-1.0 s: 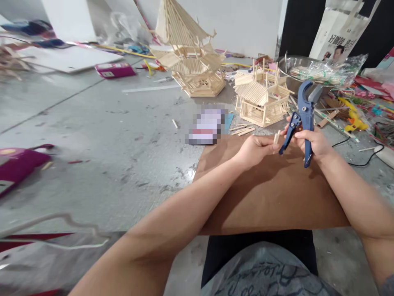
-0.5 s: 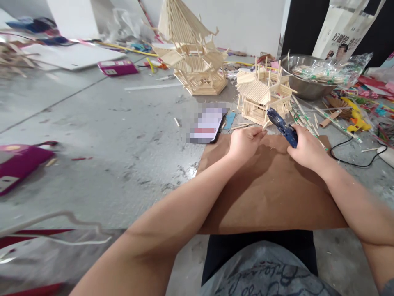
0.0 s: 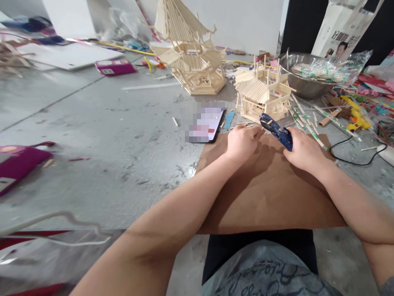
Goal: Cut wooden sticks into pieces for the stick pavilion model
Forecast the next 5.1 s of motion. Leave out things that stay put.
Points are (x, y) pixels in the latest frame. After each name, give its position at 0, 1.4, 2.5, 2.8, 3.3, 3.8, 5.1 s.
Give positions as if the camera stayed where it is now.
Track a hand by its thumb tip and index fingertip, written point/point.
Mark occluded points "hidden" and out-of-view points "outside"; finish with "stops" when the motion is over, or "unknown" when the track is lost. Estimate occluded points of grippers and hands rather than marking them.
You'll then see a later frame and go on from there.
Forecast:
blue pipe cutter: (277, 132) (278, 132) (285, 127) (286, 130) (286, 136) (289, 132) (289, 132)
short wooden template stick: (260, 132) (262, 133) (262, 129) (258, 129) (251, 124) (249, 124) (274, 146)
short wooden stick: (263, 129) (265, 130) (264, 127) (260, 129) (253, 125) hidden hidden
short wooden stick: hidden hidden hidden hidden hidden (316, 122) (276, 145)
left hand: (263, 130)/(257, 141) (263, 134)/(259, 143) (263, 136)/(261, 144) (264, 132)/(263, 137) (248, 128)/(248, 133) (246, 127)/(245, 133) (274, 150)/(279, 148)
right hand: (287, 148)/(286, 132) (287, 146)/(288, 140) (290, 139)/(295, 133) (286, 142)/(296, 130) (283, 141)/(289, 128) (317, 131)/(318, 132) (277, 151)/(275, 155)

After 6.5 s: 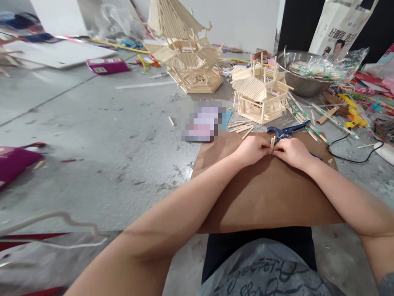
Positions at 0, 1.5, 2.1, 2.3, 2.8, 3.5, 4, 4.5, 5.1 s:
blue pipe cutter: (286, 132) (286, 132) (286, 132) (286, 132) (286, 132) (290, 122) (295, 117) (285, 123) (275, 129)
short wooden template stick: (271, 146) hidden hidden hidden hidden (262, 136) (267, 137) (275, 143) (260, 132)
short wooden stick: (273, 145) hidden hidden hidden hidden (264, 134) (269, 135) (277, 142) (262, 129)
left hand: (271, 150)/(271, 154) (275, 150)/(271, 154) (274, 150)/(272, 154) (274, 151)/(270, 155) (275, 150)/(271, 155) (269, 137)/(267, 143) (275, 141)/(275, 146) (282, 146)/(279, 153) (258, 133)/(257, 142)
right hand: (273, 152)/(272, 154) (274, 145)/(270, 147) (272, 145)/(269, 146) (272, 145)/(269, 147) (272, 145)/(270, 146) (293, 133)/(299, 135) (293, 133)/(291, 131) unknown

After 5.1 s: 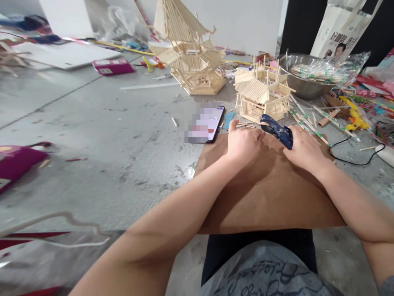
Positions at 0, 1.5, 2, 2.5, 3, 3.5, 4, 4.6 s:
blue pipe cutter: (277, 131) (276, 134) (289, 128) (294, 139) stops
short wooden template stick: (262, 134) (262, 135) (257, 128) (264, 135) (272, 143) (279, 150) (276, 141) (270, 147)
long wooden chopstick: hidden hidden hidden hidden hidden hidden (330, 96) (303, 116)
long wooden chopstick: hidden hidden hidden hidden hidden hidden (332, 97) (305, 117)
clear and green chopstick wrapper: hidden hidden hidden hidden hidden hidden (327, 99) (296, 125)
left hand: (260, 135)/(258, 143) (260, 140)/(258, 148) (258, 133)/(254, 144) (241, 127)/(242, 133) (244, 124)/(245, 129) (276, 151)/(279, 151) (276, 145)/(274, 144) (279, 146)/(271, 155)
right hand: (288, 145)/(288, 130) (285, 146)/(287, 142) (287, 140)/(301, 130) (299, 127)/(304, 125) (316, 127)/(318, 130) (320, 128)/(323, 125) (315, 114)/(313, 114) (296, 123)/(294, 124)

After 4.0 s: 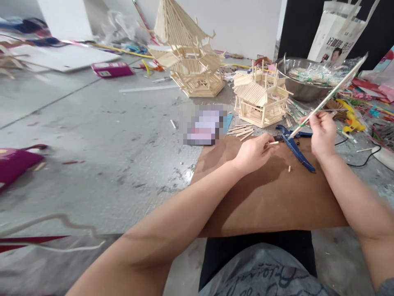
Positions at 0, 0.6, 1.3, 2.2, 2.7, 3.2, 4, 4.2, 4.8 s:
short wooden template stick: (274, 143) (268, 149) (268, 151) (267, 145) (263, 146) (247, 130) (260, 131) (264, 136) (274, 149)
long wooden chopstick: (326, 99) (301, 119) (298, 122) (312, 128) (314, 128) (312, 127) (307, 123) (299, 129) (301, 136)
long wooden chopstick: (328, 99) (302, 119) (299, 123) (314, 129) (315, 129) (313, 129) (307, 130) (305, 130) (320, 130)
clear and green chopstick wrapper: (324, 102) (293, 127) (283, 141) (297, 137) (294, 140) (275, 111) hidden hidden hidden
left hand: (274, 147)/(272, 145) (277, 148)/(269, 157) (278, 151)/(271, 160) (280, 151)/(266, 157) (276, 153)/(262, 157) (263, 130)/(255, 141) (266, 135)/(264, 140) (271, 140)/(268, 147) (282, 152)/(286, 157)
right hand: (312, 116)/(310, 116) (294, 125)/(292, 126) (285, 131)/(275, 138) (342, 105)/(324, 116) (347, 107)/(332, 120) (324, 112)/(319, 112) (302, 122)/(303, 117) (297, 133)/(291, 132) (305, 135)/(295, 140)

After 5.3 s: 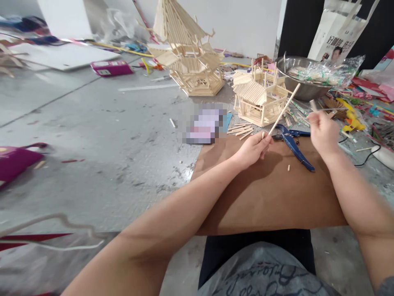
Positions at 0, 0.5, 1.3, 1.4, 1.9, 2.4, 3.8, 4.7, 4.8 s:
short wooden template stick: (263, 136) (272, 145) (272, 148) (272, 148) (271, 151) stops
long wooden chopstick: (283, 112) (279, 121) (279, 121) (280, 121) (275, 123) (278, 123) (285, 123) (279, 125) (279, 125)
long wooden chopstick: (315, 111) (313, 133) stops
left hand: (271, 135)/(270, 145) (281, 148)/(280, 157) (278, 155)/(280, 154) (278, 158)/(278, 154) (275, 155)/(270, 161) stops
right hand: (310, 114)/(308, 120) (275, 138)/(272, 141) (271, 149)/(273, 151) (272, 147)/(274, 151) (272, 148)/(268, 150) (273, 146)/(269, 148) (275, 148)/(270, 147) (273, 150)/(269, 154) (273, 150)/(269, 154)

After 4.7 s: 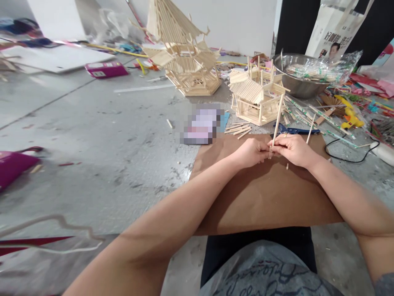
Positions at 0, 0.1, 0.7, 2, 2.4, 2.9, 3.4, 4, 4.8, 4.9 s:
blue pipe cutter: (290, 131) (290, 131) (290, 131) (304, 103) (289, 111) (284, 116) (284, 121) (287, 118) (271, 134) (272, 133)
short wooden template stick: (270, 150) (270, 150) (271, 150) hidden (267, 143) (269, 145) (273, 148) (255, 131) hidden hidden
long wooden chopstick: (277, 123) (277, 123) (277, 122) hidden (264, 106) (271, 111) (275, 113) (267, 99) (275, 102) (275, 102)
right hand: (271, 148)/(267, 153) (271, 149)/(267, 152) (270, 150)/(268, 153) (315, 125)/(311, 128) (292, 135)/(290, 129) (285, 137)/(283, 128) (281, 141)/(275, 138) (295, 137)/(293, 114) (285, 150)/(277, 129) (285, 149)/(278, 128)

